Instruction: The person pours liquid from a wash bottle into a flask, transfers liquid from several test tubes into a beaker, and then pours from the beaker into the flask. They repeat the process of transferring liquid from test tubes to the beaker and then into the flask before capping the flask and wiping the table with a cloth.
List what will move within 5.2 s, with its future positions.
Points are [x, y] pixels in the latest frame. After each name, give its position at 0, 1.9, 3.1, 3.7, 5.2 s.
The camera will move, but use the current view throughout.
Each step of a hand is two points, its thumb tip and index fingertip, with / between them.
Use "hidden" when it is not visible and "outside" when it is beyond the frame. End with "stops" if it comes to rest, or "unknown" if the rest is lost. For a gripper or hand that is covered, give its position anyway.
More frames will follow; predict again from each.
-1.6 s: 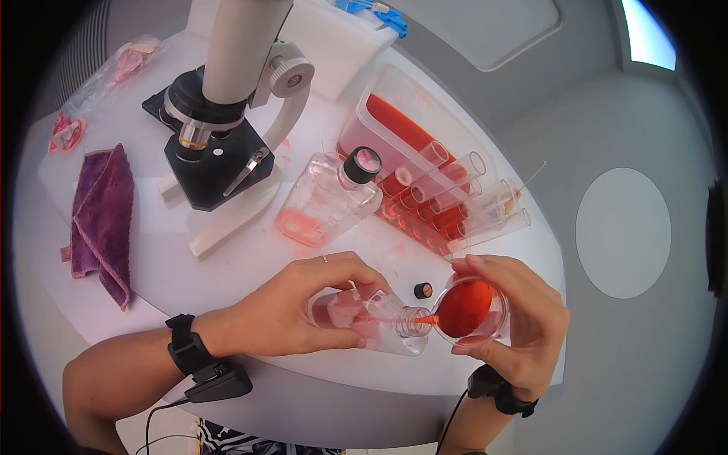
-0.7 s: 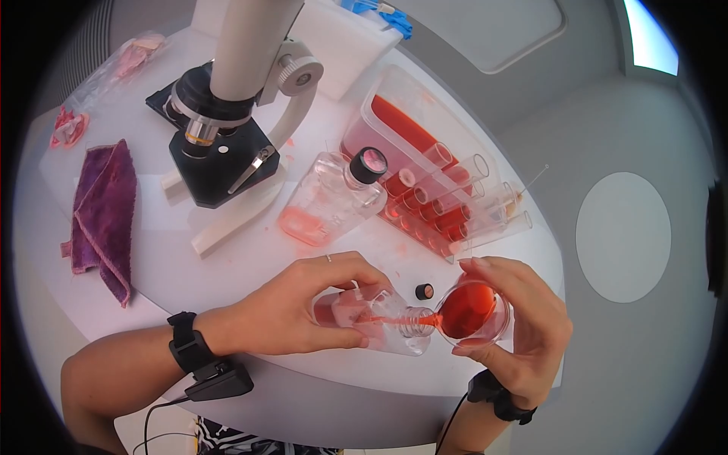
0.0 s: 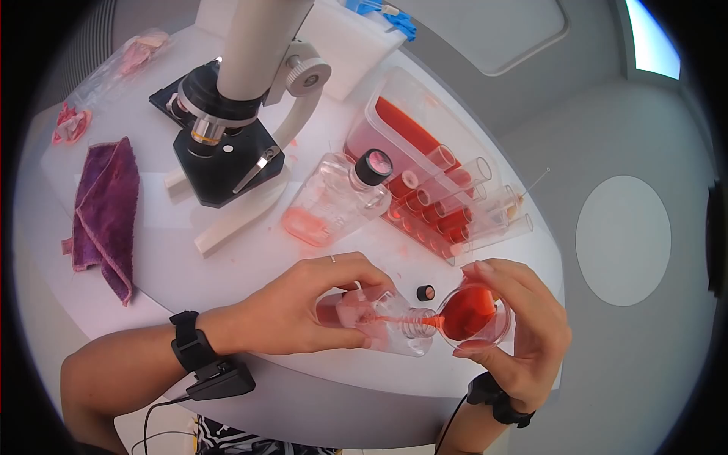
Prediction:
right hand: [448, 357]/[476, 271] [445, 355]/[474, 284] [447, 357]/[472, 284] [450, 358]/[475, 282] [448, 364]/[468, 286]

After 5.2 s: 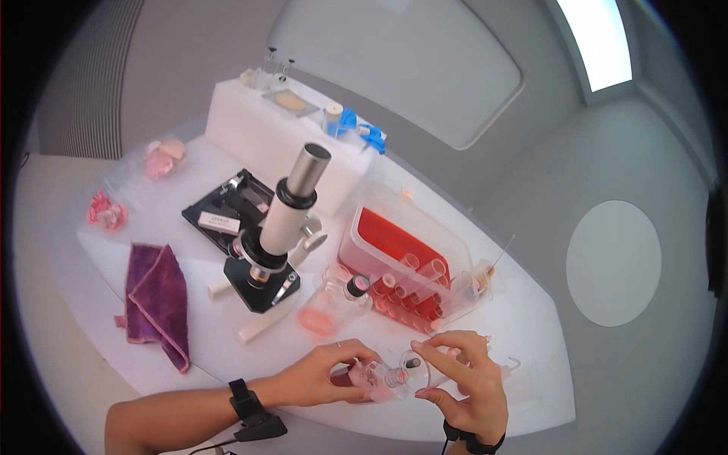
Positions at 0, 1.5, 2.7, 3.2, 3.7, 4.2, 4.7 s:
clear flat-sided flask, uncapped: [366, 379] [314, 358] [316, 358] [316, 358] [305, 359] [358, 391] [373, 392]
plastic wash bottle: [504, 374] [504, 374] [504, 374] [504, 374] [504, 374] [497, 389] [469, 430]
left hand: [365, 397]/[377, 364] [283, 373]/[285, 305] [396, 397]/[411, 362] [309, 391]/[333, 376] [293, 367]/[297, 327] [358, 405]/[363, 365] [368, 413]/[380, 382]
right hand: [417, 398]/[417, 349] [437, 378]/[433, 346] [407, 375]/[430, 345] [413, 369]/[440, 340] [511, 387]/[536, 372] [482, 393]/[493, 374] [442, 441]/[464, 407]

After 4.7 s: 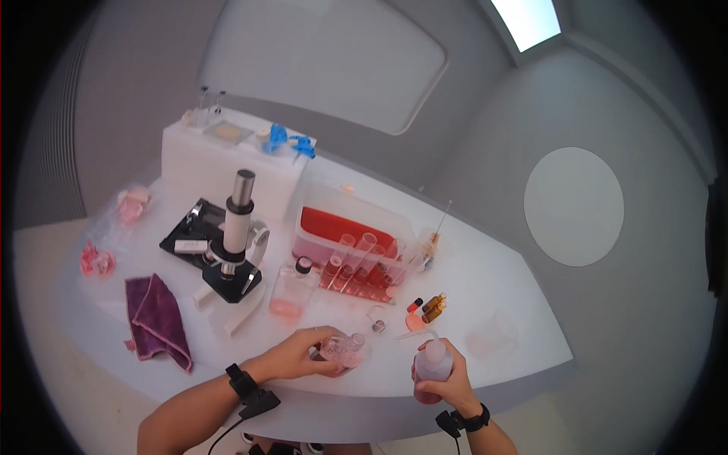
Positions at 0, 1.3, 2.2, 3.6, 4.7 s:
plastic wash bottle: [431, 371] [407, 356] [406, 357] [397, 354] [400, 355]
right hand: [412, 386]/[423, 352] [384, 368]/[406, 343] [383, 369]/[405, 344] [377, 368]/[394, 340] [379, 369]/[398, 342]

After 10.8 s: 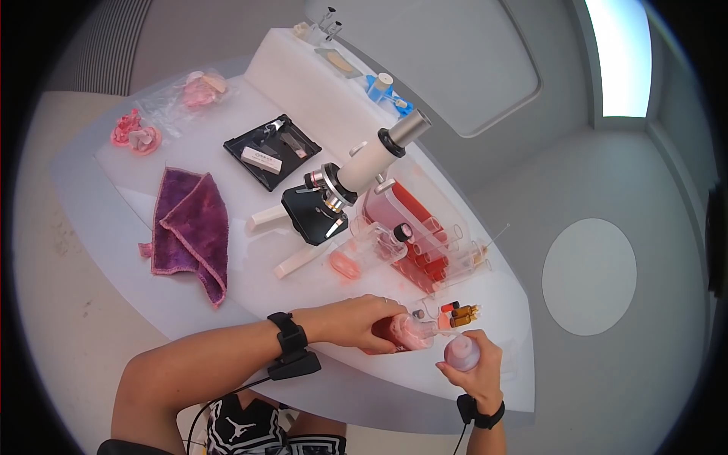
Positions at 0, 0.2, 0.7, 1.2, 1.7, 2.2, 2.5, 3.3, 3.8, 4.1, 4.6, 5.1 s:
clear flat-sided flask, uncapped: [404, 331] [404, 331] [404, 332] [405, 332] [391, 328] [342, 289] [344, 286] stops
small glass beaker: [428, 308] [428, 308] [428, 308] [428, 308] [428, 308] [428, 308] [428, 308] [422, 311] [411, 316] [403, 317] [413, 310] [442, 312]
plastic wash bottle: [461, 354] [463, 356] [459, 358] [458, 353] [477, 361] [478, 361] [481, 362] [489, 358] stops
glass test tube: hidden hidden hidden hidden [456, 278] [456, 278] [456, 278] [456, 278] [456, 278] [461, 277] [492, 279] [483, 286]
left hand: [391, 350]/[400, 327] [391, 351]/[401, 329] [391, 350]/[401, 329] [391, 350]/[401, 329] [384, 348]/[396, 323] [343, 310]/[353, 275] [341, 306]/[352, 264] [409, 343]/[424, 309] [407, 335]/[417, 299] [404, 335]/[412, 307] [414, 326]/[422, 303] [450, 310]/[447, 299]
right hand: [435, 365]/[460, 340] [437, 366]/[462, 344] [433, 366]/[457, 344] [433, 361]/[457, 341] [461, 365]/[476, 343] [469, 355]/[479, 349] [470, 364]/[488, 350] [417, 321]/[437, 296] [439, 326]/[451, 302] [462, 283]/[476, 275] [492, 275]/[498, 272] [478, 298]/[490, 281]

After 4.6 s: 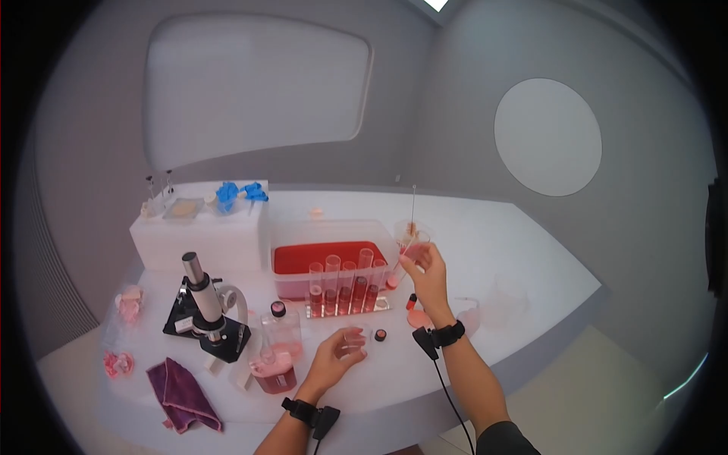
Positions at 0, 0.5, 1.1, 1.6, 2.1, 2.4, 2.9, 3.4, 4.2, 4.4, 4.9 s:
glass test tube: [407, 260] [380, 288] [376, 302] [380, 306] [378, 303] [384, 296] [378, 292] [397, 286] [399, 264] [395, 268] [389, 276]
left hand: [365, 355]/[360, 332] [336, 345]/[353, 326] [336, 339]/[354, 319] [344, 344]/[356, 328] [343, 345]/[356, 327] [344, 345]/[356, 328] [343, 345]/[355, 325] [339, 342]/[352, 324] [339, 335]/[348, 321] [346, 338]/[349, 321] [361, 347]/[353, 323]
right hand: [400, 260]/[406, 251] [376, 305]/[375, 283] [378, 314]/[367, 295] [385, 316]/[365, 300] [384, 312]/[366, 299] [386, 308]/[366, 298] [376, 306]/[357, 306] [393, 298]/[389, 278] [395, 268]/[402, 258] [392, 273]/[397, 258] [389, 266]/[400, 242]

